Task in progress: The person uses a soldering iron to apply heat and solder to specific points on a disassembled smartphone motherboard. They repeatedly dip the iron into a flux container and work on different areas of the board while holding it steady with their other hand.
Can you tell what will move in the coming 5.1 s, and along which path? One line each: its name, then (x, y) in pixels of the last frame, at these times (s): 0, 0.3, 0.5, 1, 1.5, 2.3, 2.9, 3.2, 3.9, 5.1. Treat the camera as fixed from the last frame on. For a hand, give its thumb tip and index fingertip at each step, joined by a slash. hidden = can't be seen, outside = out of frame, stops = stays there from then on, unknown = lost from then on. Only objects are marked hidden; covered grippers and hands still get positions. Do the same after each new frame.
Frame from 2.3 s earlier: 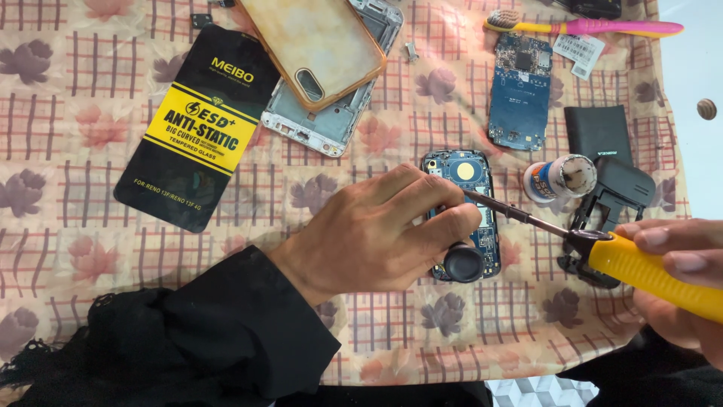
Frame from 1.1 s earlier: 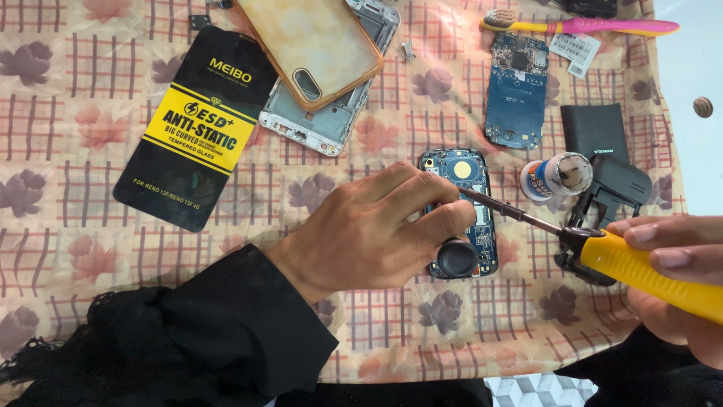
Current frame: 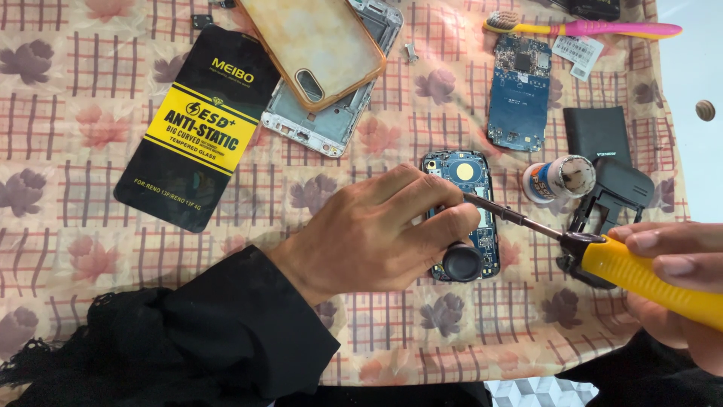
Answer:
yellow-handled soldering iron: (590, 252) (592, 257) (603, 260) (602, 260) (601, 260) (598, 252) (598, 252) (602, 253) (619, 249) (619, 247)
right hand: (621, 297)/(644, 275) (623, 307)/(660, 283) (617, 292)/(658, 262) (614, 297)/(661, 265) (615, 293)/(664, 267) (622, 275)/(660, 252) (617, 292)/(662, 255) (626, 291)/(674, 265) (628, 270)/(653, 252) (626, 263)/(657, 247)

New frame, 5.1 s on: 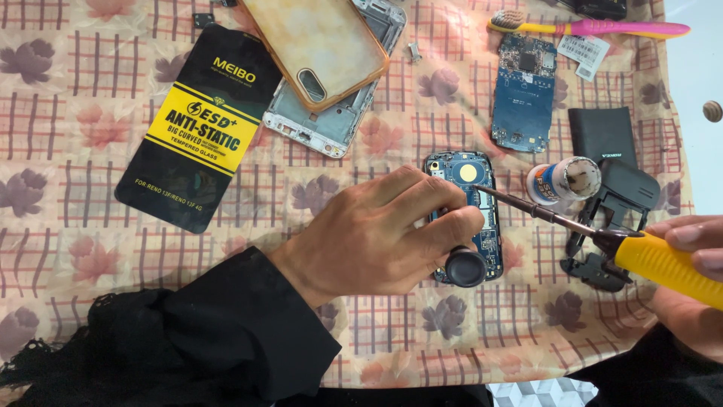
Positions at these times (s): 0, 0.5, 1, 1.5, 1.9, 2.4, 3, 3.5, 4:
yellow-handled soldering iron: (622, 248) (632, 246) (631, 245) (629, 246) (632, 245) (635, 246) (636, 246) stops
right hand: (629, 264)/(661, 248) (628, 284)/(704, 257) (642, 267)/(688, 255) (697, 272)/(705, 258) (656, 263)/(674, 246) (664, 271)/(678, 250) (675, 260)/(690, 246) (674, 262)/(682, 252) (680, 272)/(693, 254)

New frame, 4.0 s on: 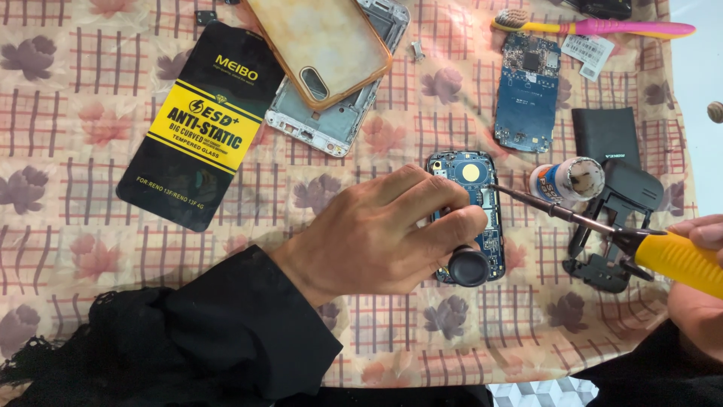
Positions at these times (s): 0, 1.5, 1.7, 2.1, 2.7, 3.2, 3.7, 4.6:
yellow-handled soldering iron: (642, 246) (655, 238) (652, 240) (647, 241) (648, 241) (649, 240) (648, 240) (638, 254)
right hand: (681, 274)/(694, 256) (676, 235)/(671, 228) (673, 221)/(658, 232) (673, 232)/(660, 241) (685, 229)/(672, 238) (679, 223)/(664, 234) (681, 225)/(667, 239) (674, 250)/(659, 253)

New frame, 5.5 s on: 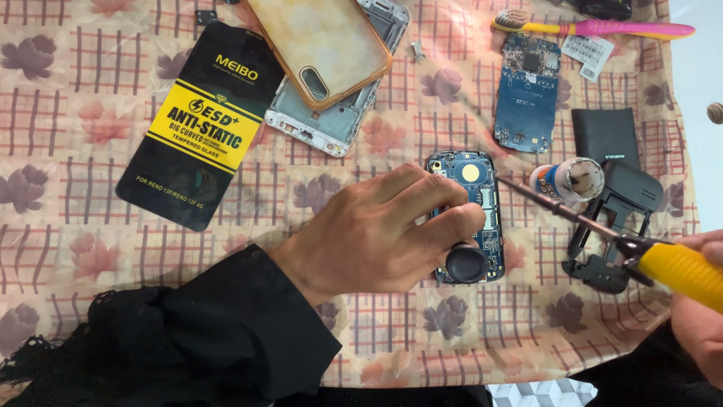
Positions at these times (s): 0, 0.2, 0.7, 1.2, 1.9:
right hand: (672, 310)/(684, 275) (677, 316)/(699, 271) (682, 250)/(669, 260) (668, 251)/(654, 262) (660, 303)/(686, 255)

